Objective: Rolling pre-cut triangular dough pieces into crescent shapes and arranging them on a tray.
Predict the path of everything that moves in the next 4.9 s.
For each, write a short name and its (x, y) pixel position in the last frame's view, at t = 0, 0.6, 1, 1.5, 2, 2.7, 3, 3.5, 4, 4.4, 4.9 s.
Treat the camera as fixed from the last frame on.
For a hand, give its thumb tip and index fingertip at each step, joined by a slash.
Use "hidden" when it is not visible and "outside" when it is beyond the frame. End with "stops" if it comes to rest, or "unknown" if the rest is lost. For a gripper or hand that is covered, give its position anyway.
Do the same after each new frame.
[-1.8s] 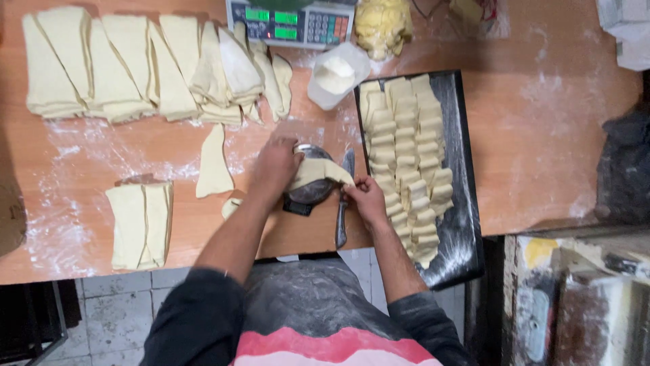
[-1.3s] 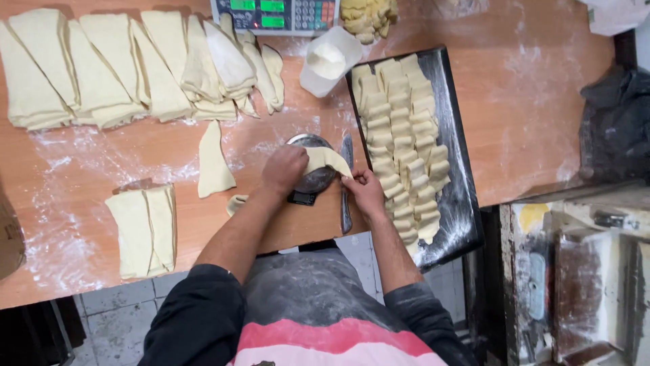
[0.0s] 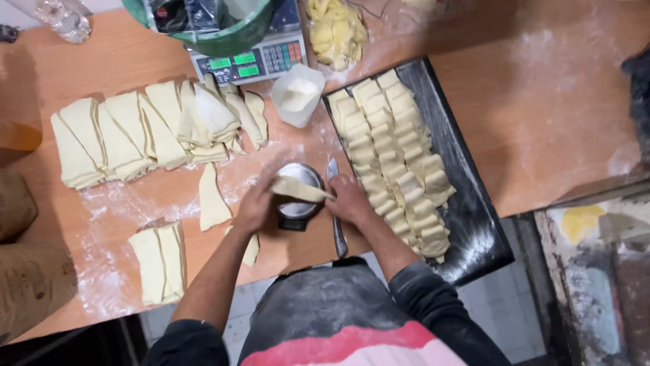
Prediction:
dough triangle: (300, 189) (320, 193) (400, 206) (446, 199) (448, 206) stops
dough triangle: hidden hidden hidden hidden hidden (146, 277) (156, 283) (269, 235) (298, 186) (292, 190) (292, 190)
left hand: (277, 193)/(280, 170) (300, 193)/(293, 184) (408, 185)/(411, 182) (455, 188)/(466, 170) (274, 271)/(272, 260) (165, 334)/(165, 326) (111, 297)/(129, 297) (239, 221)/(242, 220) (276, 186)/(260, 176) (235, 241)/(220, 219) (223, 260)/(217, 247)
right hand: (330, 199)/(332, 191) (368, 191)/(370, 184) (423, 197)/(425, 187) (470, 202)/(491, 192) (288, 219)/(284, 214) (130, 258)/(125, 246) (125, 324)/(122, 310) (257, 247)/(264, 246) (317, 190)/(320, 188) (308, 205)/(315, 196) (238, 274)/(245, 244)

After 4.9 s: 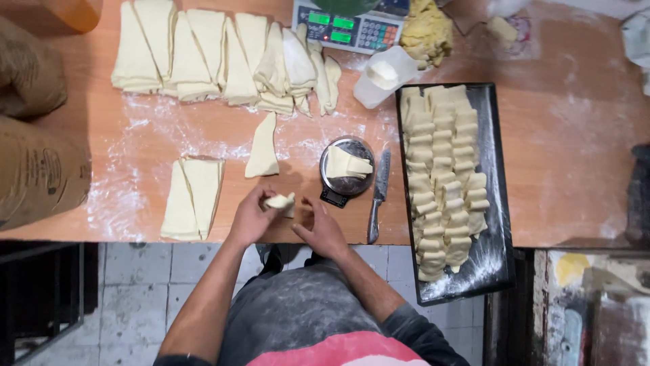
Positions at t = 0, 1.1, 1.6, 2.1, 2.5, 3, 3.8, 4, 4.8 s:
dough triangle: (346, 164) (346, 164) (346, 164) (346, 164) (346, 164) (346, 164) (346, 164) (354, 167) (455, 214)
long narrow dough piece: (280, 202) (273, 194) stops
small dough scrap: (332, 80) (332, 80) (332, 80) (332, 80) (350, 188) (315, 263) (344, 219) (351, 211) (351, 211)
left hand: (278, 209)/(274, 195) (250, 170)/(255, 163) (257, 190)/(241, 177) (287, 233)/(273, 219) (345, 198)/(332, 158) (314, 267)/(310, 270) (332, 224)/(328, 207) (341, 173)/(345, 159) (469, 224)/(470, 203)
right hand: (294, 227)/(305, 200) (289, 224)/(289, 213) (321, 209)/(320, 199) (333, 100)/(338, 95) (366, 179)/(356, 169) (321, 267)/(320, 255) (363, 219)/(366, 208) (373, 176)/(381, 170) (476, 218)/(482, 209)

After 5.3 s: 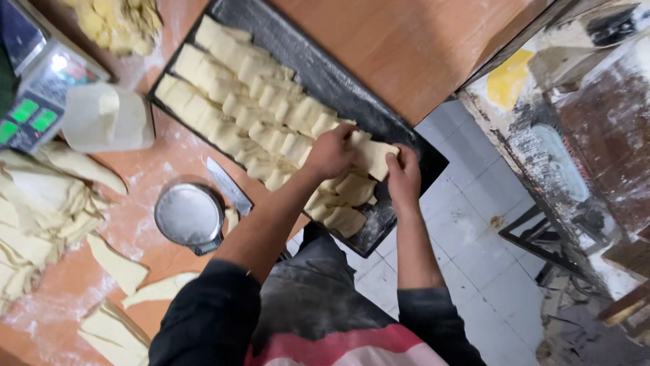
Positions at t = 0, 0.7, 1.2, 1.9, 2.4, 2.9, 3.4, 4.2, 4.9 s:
dough triangle: hidden hidden outside outside (189, 228) (184, 219) stops
small dough scrap: (232, 220) (232, 220) (232, 220) (232, 220) (232, 220) (232, 220) (230, 264) (222, 295) (214, 324)
left hand: (359, 153)/(355, 128) (162, 348)/(158, 335) outside outside (127, 243)/(120, 239) (146, 297)/(136, 294) (192, 324)/(183, 308) (187, 365)/(199, 354) (195, 349)/(199, 333)
right hand: (391, 153)/(393, 145) (129, 288)/(124, 278) outside/(58, 363) outside (207, 229)/(221, 222) (182, 220)/(191, 204) (201, 283)/(204, 270) (171, 327)/(171, 319) outside/(180, 358)

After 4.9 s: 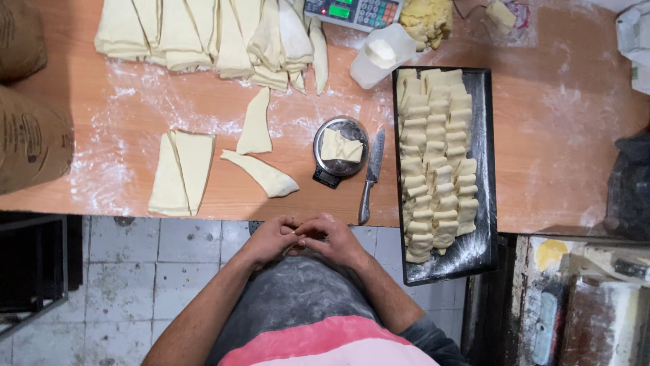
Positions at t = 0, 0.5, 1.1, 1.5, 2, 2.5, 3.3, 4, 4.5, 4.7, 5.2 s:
dough triangle: (340, 146) (340, 146) (340, 146) (340, 146) (340, 146) (340, 146) (349, 149) (342, 150) (353, 148) (350, 150) (357, 156)
small dough scrap: (296, 234) (295, 246) (284, 251) (295, 244) (349, 238) (339, 226) (321, 202) stops
left hand: (301, 236)/(302, 229) (289, 249)/(293, 250) (289, 258)/(298, 254) (303, 238)/(303, 235) (355, 232)/(351, 230) (351, 232)/(340, 230) (337, 146)/(338, 140) (334, 138)/(332, 135) (338, 152)/(340, 139) (345, 166)/(353, 146) (350, 148)/(354, 132)
right hand: (303, 244)/(302, 231) (295, 253)/(295, 244) (334, 192)/(336, 178) (358, 182)/(356, 172) (366, 236)/(362, 229) (369, 226)/(366, 221) (354, 149)/(360, 141) (341, 143)/(344, 137) (347, 157)/(349, 138) (380, 151)/(377, 143) (398, 164)/(400, 158)

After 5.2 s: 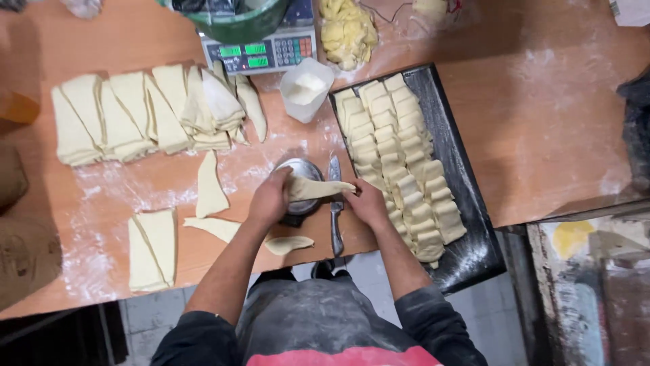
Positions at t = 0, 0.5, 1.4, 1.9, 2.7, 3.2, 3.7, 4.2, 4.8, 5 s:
dough triangle: (313, 189) (313, 194) (463, 242) (448, 229) hidden hidden hidden hidden (455, 243) (455, 243)
dough triangle: hidden hidden hidden hidden (136, 253) (138, 243) (162, 243) (135, 288) (267, 242) (305, 205)
dough triangle: hidden hidden hidden hidden hidden (180, 240) (190, 237) (167, 232) (176, 239) (176, 239)
left hand: (289, 189)/(293, 172) (274, 192)/(279, 184) (478, 239)/(483, 222) (396, 235)/(402, 219) (138, 312)/(135, 302) (131, 248)/(139, 248) (144, 252)/(147, 249) (86, 289)/(105, 278) (223, 214)/(224, 223) (257, 174)/(252, 179)
right hand: (344, 191)/(347, 184) (378, 197)/(375, 189) (485, 255)/(488, 248) (462, 234)/(472, 227) (137, 237)/(134, 218) (133, 249)/(141, 243) (155, 234)/(153, 232) (132, 261)/(130, 255) (274, 248)/(281, 250) (353, 210)/(357, 212)

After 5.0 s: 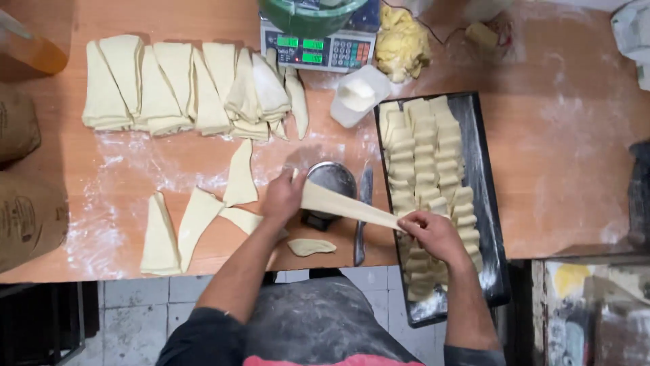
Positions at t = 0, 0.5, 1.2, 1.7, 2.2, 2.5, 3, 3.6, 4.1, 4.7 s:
dough triangle: (340, 205) (324, 184) (324, 184) (324, 184) (324, 184) (324, 184) (324, 184) (323, 182) (343, 187) (336, 186)
small dough scrap: (311, 246) (311, 246) (307, 257) (259, 307) (259, 287) (266, 283) (274, 280) hidden hidden hidden
left hand: (306, 168)/(296, 172) (301, 219)/(294, 208) (301, 260)/(301, 258) (261, 318)/(270, 314) (257, 291)/(258, 284) (267, 284)/(269, 280) (272, 282)/(275, 277) (308, 225)/(314, 216) (343, 187)/(334, 184) (331, 188)/(332, 168)
right hand: (402, 222)/(402, 224) (354, 189)/(361, 180) (311, 269)/(309, 248) (316, 224)/(320, 205) (265, 302)/(260, 284) (269, 294)/(267, 282) (272, 293)/(270, 279) (334, 207)/(336, 191) (378, 203)/(380, 197) (375, 196)/(374, 189)

